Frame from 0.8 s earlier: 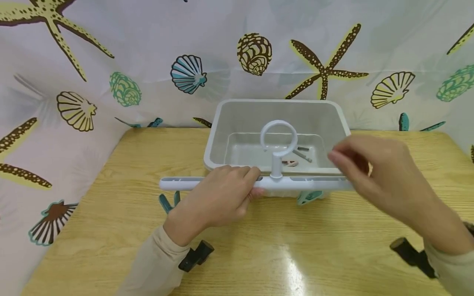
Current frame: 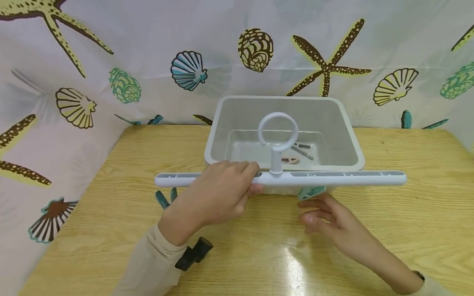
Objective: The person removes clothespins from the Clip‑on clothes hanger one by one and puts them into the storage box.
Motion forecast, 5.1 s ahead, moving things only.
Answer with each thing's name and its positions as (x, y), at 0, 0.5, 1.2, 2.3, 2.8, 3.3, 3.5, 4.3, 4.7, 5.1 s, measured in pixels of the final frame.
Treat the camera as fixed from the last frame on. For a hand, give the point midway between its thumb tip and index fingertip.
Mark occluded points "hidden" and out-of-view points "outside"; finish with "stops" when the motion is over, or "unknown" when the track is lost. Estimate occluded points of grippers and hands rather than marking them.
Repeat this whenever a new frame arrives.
white clip-on clothes hanger: (276, 178) (279, 180) (278, 185) (289, 184) (288, 186) (285, 181) (281, 176) (276, 173) (276, 175) (276, 177)
light teal clothespin: (312, 192) (315, 195) (315, 205) (345, 203) (351, 207) (342, 203) (338, 201) (339, 204) (342, 195) (351, 172)
left hand: (242, 182) (244, 185) (245, 185) (251, 185) (252, 189) (248, 182) (245, 177) (241, 176) stops
right hand: (285, 198) (288, 188) (294, 194) (303, 199) (325, 198) unknown

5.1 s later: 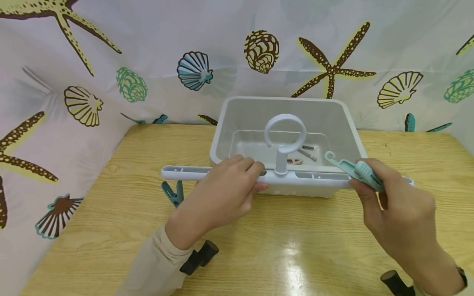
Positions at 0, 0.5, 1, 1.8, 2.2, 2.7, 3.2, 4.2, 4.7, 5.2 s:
white clip-on clothes hanger: (281, 177) (284, 180) (286, 182) (286, 182) (286, 182) (285, 183) (287, 185) stops
light teal clothespin: (358, 172) (375, 140) (352, 131) (349, 127) (348, 125) (348, 116) (352, 107) (342, 88) (316, 83) (305, 81)
left hand: (247, 178) (250, 180) (252, 182) (252, 183) (251, 183) (251, 183) (254, 185) stops
right hand: (334, 171) (349, 144) (332, 141) (329, 132) (328, 129) (330, 121) (331, 112) (318, 94) (296, 88) (285, 86)

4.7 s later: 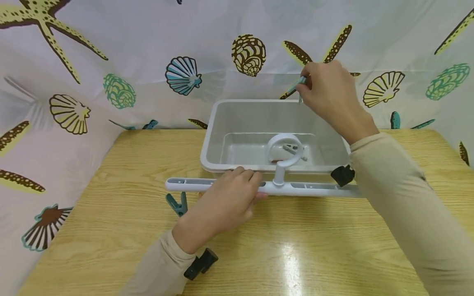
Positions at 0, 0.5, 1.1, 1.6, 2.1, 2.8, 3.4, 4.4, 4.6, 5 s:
light teal clothespin: (298, 85) (288, 84) (278, 103) (254, 156) stops
left hand: (246, 189) (246, 190) (245, 190) (246, 190) (247, 189) (250, 192) (251, 193) (252, 186) (248, 190) (234, 227)
right hand: (282, 90) (273, 88) (262, 112) (265, 118) (265, 110) (277, 135) (289, 164) (281, 189) stops

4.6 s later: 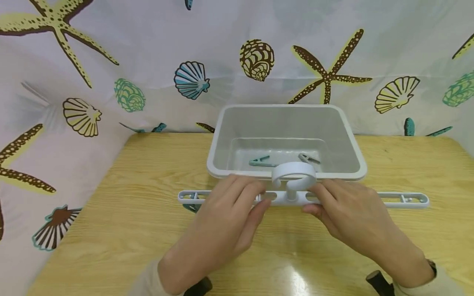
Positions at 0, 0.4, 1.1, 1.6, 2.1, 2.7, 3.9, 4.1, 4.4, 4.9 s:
white clip-on clothes hanger: (293, 197) (293, 196) (295, 200) (300, 196) (301, 195) (306, 194) (305, 201) (310, 196) stops
white clothespin: hidden (251, 209) (241, 221) (246, 207) (237, 203) (247, 211) (250, 215) (252, 215) (269, 236) (261, 254)
pale orange clothespin: hidden (219, 207) (218, 216) (219, 208) (213, 206) (221, 209) (224, 217) (227, 213) (238, 220) (234, 210)
left hand: (254, 197) (239, 234) (229, 213) (230, 204) (225, 201) (234, 205) (239, 212) (240, 213) (251, 229) (244, 246)
right hand: (290, 196) (290, 195) (290, 197) (296, 199) (296, 198) (303, 196) (302, 200) (305, 197) (308, 196) (307, 193)

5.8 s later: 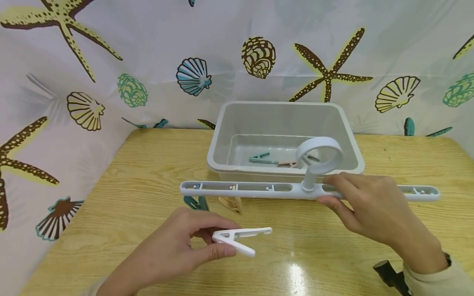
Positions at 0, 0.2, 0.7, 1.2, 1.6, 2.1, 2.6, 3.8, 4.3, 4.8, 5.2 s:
white clip-on clothes hanger: (307, 191) (306, 191) (305, 190) (306, 188) (318, 174) (316, 171) (317, 170) (333, 165) (333, 168) stops
white clothespin: (238, 238) (237, 231) (233, 213) (236, 190) (239, 184) (241, 176) (239, 157) (224, 137) (236, 142) (242, 145) hidden
pale orange clothespin: (232, 204) (232, 204) hidden hidden hidden hidden (241, 181) (253, 177) (251, 181) (250, 185) (250, 187)
left hand: (226, 233) (226, 226) (223, 208) (225, 190) (229, 184) (230, 177) (226, 161) (213, 141) (225, 145) (230, 145) (224, 146)
right hand: (302, 189) (301, 189) (301, 189) (304, 186) (316, 174) (313, 174) (317, 176) (331, 165) (333, 166) (334, 170) (335, 171)

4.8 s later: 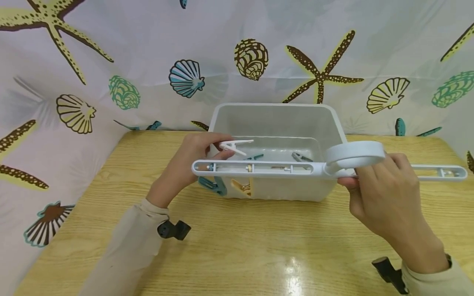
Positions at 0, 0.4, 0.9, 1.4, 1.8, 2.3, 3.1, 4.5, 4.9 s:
white clip-on clothes hanger: (326, 169) (327, 170) (326, 170) (326, 171) (325, 174) (323, 176) (320, 181) (322, 190) (322, 189)
pale orange clothespin: (243, 187) (243, 189) (242, 189) (242, 191) (239, 190) (239, 198) (226, 211) (229, 213) (226, 207)
left hand: (223, 147) (217, 148) (194, 181) (232, 215) (240, 204) (228, 198) (214, 205) (219, 204) (218, 198)
right hand: (326, 171) (327, 172) (327, 172) (327, 173) (323, 173) (321, 175) (319, 180) (318, 193) (319, 191)

